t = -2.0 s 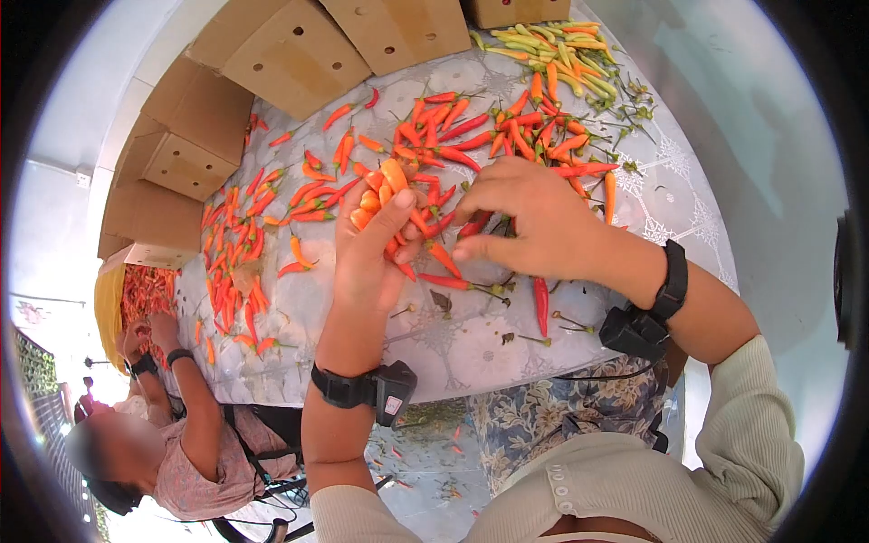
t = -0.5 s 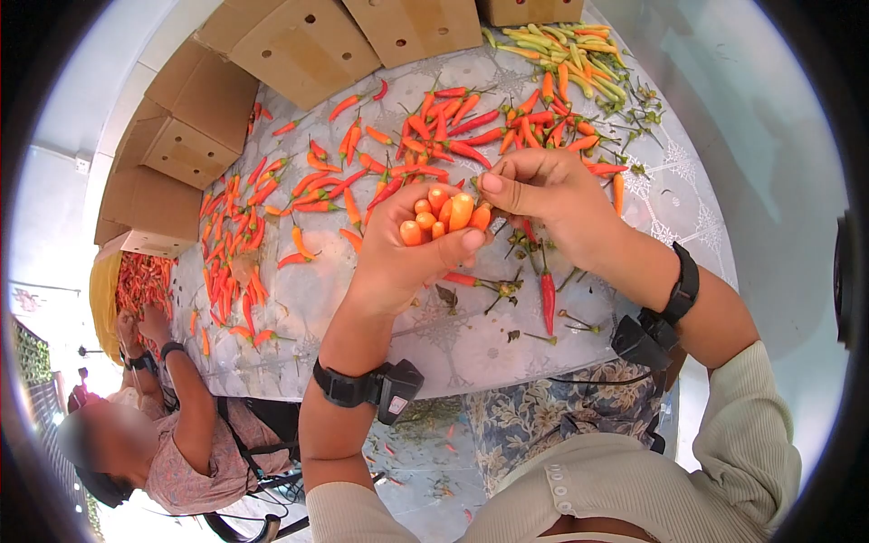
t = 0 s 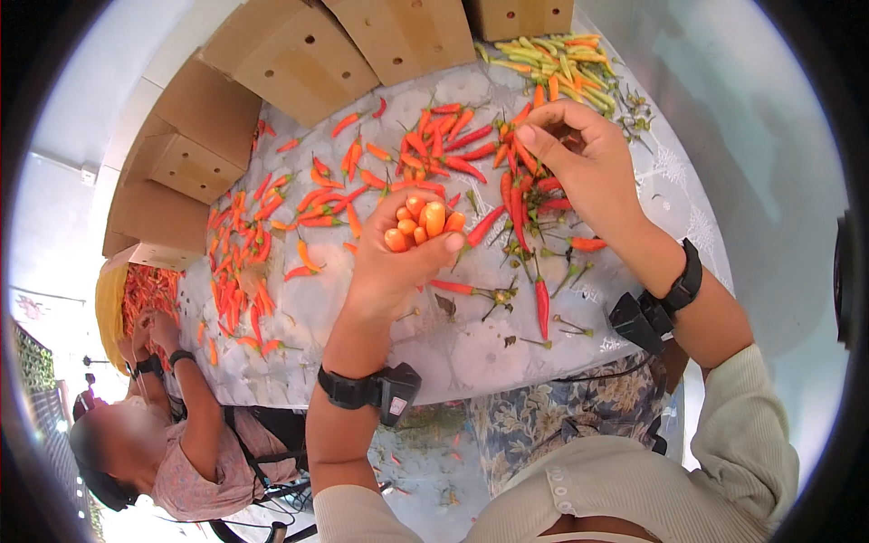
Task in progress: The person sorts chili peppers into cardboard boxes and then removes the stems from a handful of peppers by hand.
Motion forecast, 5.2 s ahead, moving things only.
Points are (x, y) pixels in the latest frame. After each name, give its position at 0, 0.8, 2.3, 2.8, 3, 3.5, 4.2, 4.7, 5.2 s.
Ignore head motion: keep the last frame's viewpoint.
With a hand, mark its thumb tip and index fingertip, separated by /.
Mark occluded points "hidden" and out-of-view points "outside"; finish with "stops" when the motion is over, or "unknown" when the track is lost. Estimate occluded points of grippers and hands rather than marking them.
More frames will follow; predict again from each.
bunch of orange chili peppers: (421, 224) (142, 3) hidden hidden hidden hidden hidden hidden hidden
cluster of red and orange chili peppers: (242, 258) (242, 258) (242, 258) (242, 258) (242, 258) (262, 219) (390, 232) stops
left hand: (461, 236)/(443, 205) outside (365, 160)/(340, 150) (303, 172)/(289, 167) (210, 255)/(192, 264) (252, 207)/(244, 207) (316, 165)/(311, 156) (254, 278)/(241, 271) (371, 241)/(354, 229)
right hand: (523, 133)/(526, 134) (545, 180)/(544, 142) (536, 161)/(541, 126) (538, 156)/(542, 143) (540, 158)/(542, 140) (534, 166)/(536, 148) (540, 154)/(540, 135) (531, 157)/(532, 146) (537, 158)/(540, 150)

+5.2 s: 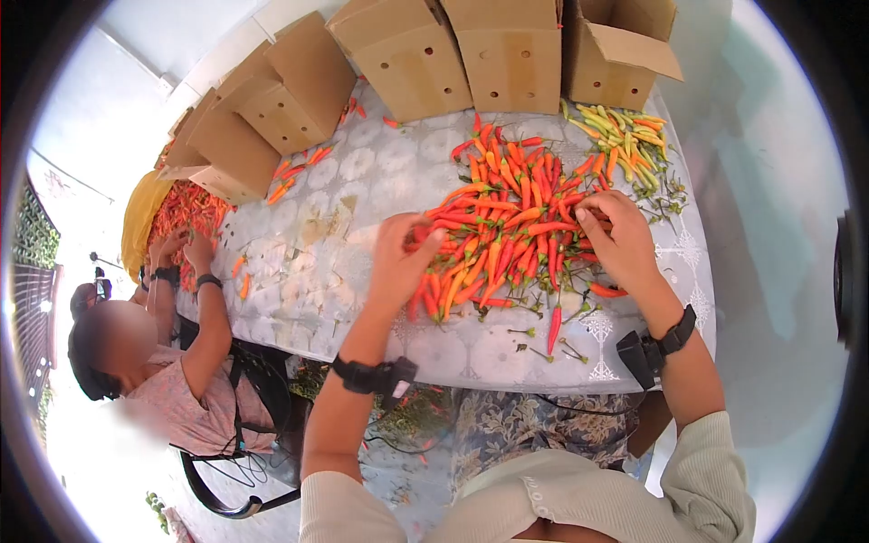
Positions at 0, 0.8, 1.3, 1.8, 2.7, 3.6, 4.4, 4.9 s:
red chili pepper: hidden hidden hidden (475, 181) (521, 216) (525, 220) (524, 226) (526, 236)
left hand: (440, 236)/(427, 222) (399, 133)/(390, 125) (501, 132)/(496, 131) (490, 157)/(487, 156) (534, 231)/(530, 204) (530, 221)/(532, 222) (522, 222)/(531, 223) (521, 231)/(536, 234)
right hand: (584, 213)/(587, 208) (586, 218)/(591, 212) (592, 210)/(596, 210) (596, 210)/(602, 206) (550, 238)/(556, 230) (541, 259)/(554, 251) (539, 265)/(550, 253) (542, 274)/(546, 265)

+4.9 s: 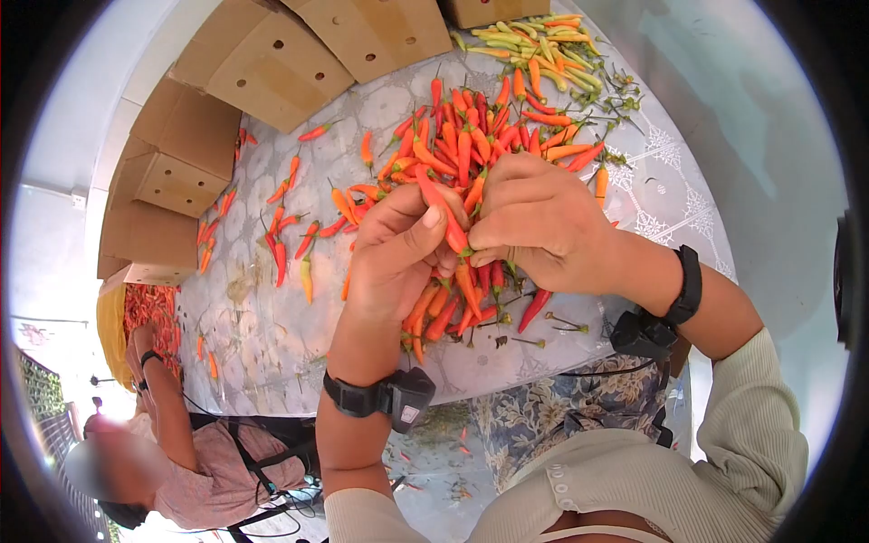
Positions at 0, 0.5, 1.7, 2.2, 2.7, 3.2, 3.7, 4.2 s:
red chili pepper: (441, 212) (422, 194) (345, 190) (353, 199) (390, 218) (398, 208) (392, 214) (405, 216)
orange chili pepper: hidden hidden hidden (435, 256) (433, 202) (435, 201) (434, 213) (440, 204)
left hand: (429, 209)/(455, 202) (442, 203)/(435, 178) (359, 181)/(372, 177) (375, 180)/(394, 177) (451, 209)/(442, 186) (437, 194)/(447, 187) (430, 206)/(444, 195) (451, 213)/(448, 187)
right hand: (484, 253)/(483, 242) (482, 229)/(493, 214) (488, 234)/(477, 225) (472, 245)/(464, 225) (470, 232)/(484, 216) (477, 245)/(485, 225) (475, 248)/(483, 237) (471, 227)/(486, 215)

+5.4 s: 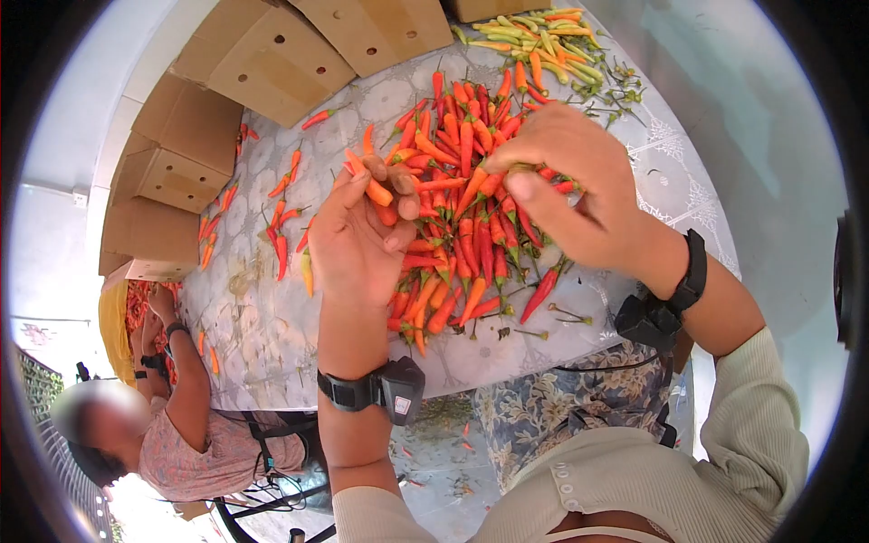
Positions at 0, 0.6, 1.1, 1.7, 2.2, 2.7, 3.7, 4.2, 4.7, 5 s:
red chili pepper: (383, 209) (358, 184) (398, 184) (392, 187) (414, 195) hidden hidden (383, 212) (403, 218) (404, 218)
orange chili pepper: (369, 181) (379, 225) (419, 238) (409, 198) (426, 208) hidden hidden hidden hidden hidden
red-orange chili pepper: (471, 190) (471, 190) (472, 185) (421, 173) (437, 179) (435, 182) (361, 167) (406, 189) (416, 207) (420, 207)
orange chili pepper: hidden hidden hidden hidden hidden hidden (466, 198) (451, 150) (434, 191) (435, 191)
left hand: (358, 164)/(380, 165) (375, 166)/(392, 169) (418, 169)/(439, 183) (429, 179)/(438, 164) (451, 189)/(455, 183) (418, 174)/(445, 186) (376, 174)/(385, 175) (427, 181)/(426, 174) (452, 186)/(448, 176) (455, 182)/(449, 177)
right hand: (506, 189)/(510, 179) (508, 195)/(495, 179) (496, 174)/(500, 133) (496, 186)/(489, 187) (476, 237)/(489, 227) (478, 246)/(483, 222) (502, 175)/(486, 162) (498, 155)/(499, 150) (478, 232)/(489, 214) (479, 235)/(495, 218)

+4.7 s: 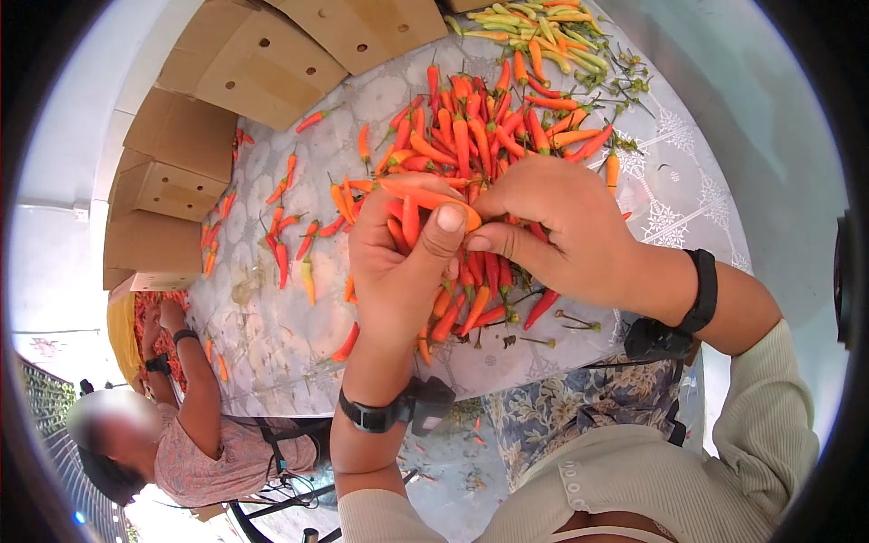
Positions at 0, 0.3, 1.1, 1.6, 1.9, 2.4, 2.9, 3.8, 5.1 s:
orange chili pepper: (430, 201) (431, 200) (441, 204) (353, 201) hidden hidden hidden hidden hidden
red chili pepper: hidden hidden hidden hidden (401, 268) (409, 259) (470, 225) (425, 202) (322, 192)
left hand: (448, 198)/(443, 184) (451, 193)/(445, 186) (433, 199)/(447, 201) (337, 181)/(344, 179) (330, 179)/(343, 189) (336, 174)/(356, 182) (459, 208)/(458, 196) (422, 195)/(433, 186) (333, 181)/(338, 185)
right hand: (479, 245)/(490, 223) (480, 247)/(496, 227) (482, 264)/(493, 241) (491, 176)/(511, 161) (489, 196)/(511, 175) (447, 250)/(447, 231) (473, 187)/(482, 193) (462, 259)/(485, 238) (469, 267)/(464, 248)

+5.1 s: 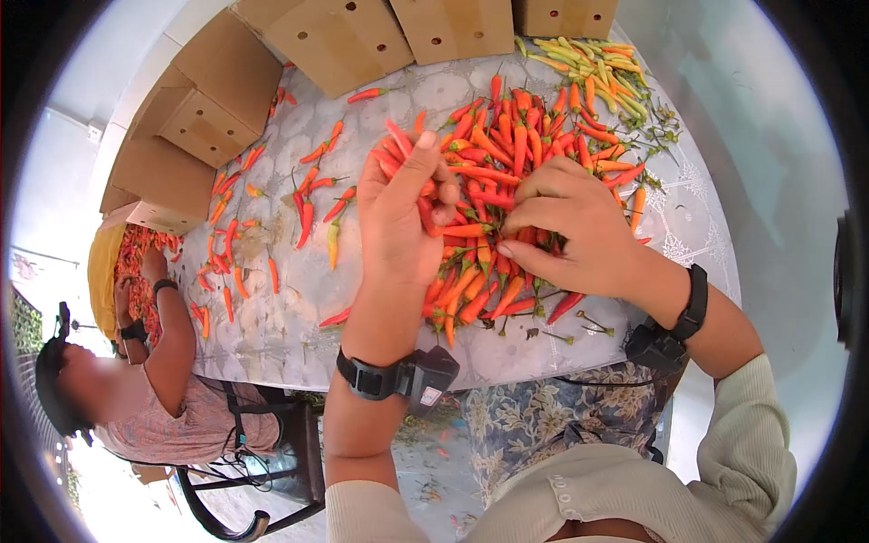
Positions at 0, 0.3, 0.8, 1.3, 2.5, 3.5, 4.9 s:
red chili pepper: (406, 147) (429, 150) hidden hidden hidden hidden hidden
red-orange chili pepper: hidden hidden (475, 226) (492, 168) (448, 162) (454, 162) hidden
yellow-orange chili pepper: hidden hidden hidden hidden hidden (518, 143) (507, 176)
left hand: (423, 139)/(424, 145) (460, 140)/(453, 143) (438, 135)/(444, 145) (499, 164)/(476, 149) (450, 143)/(465, 148) (494, 162)/(487, 165) (514, 174)/(520, 179)
right hand: (519, 252)/(521, 233) (511, 237)/(507, 218) (513, 229)/(511, 209) (545, 186)/(544, 174) (537, 231)/(536, 216) (562, 178)/(569, 165) (532, 231)/(544, 217)

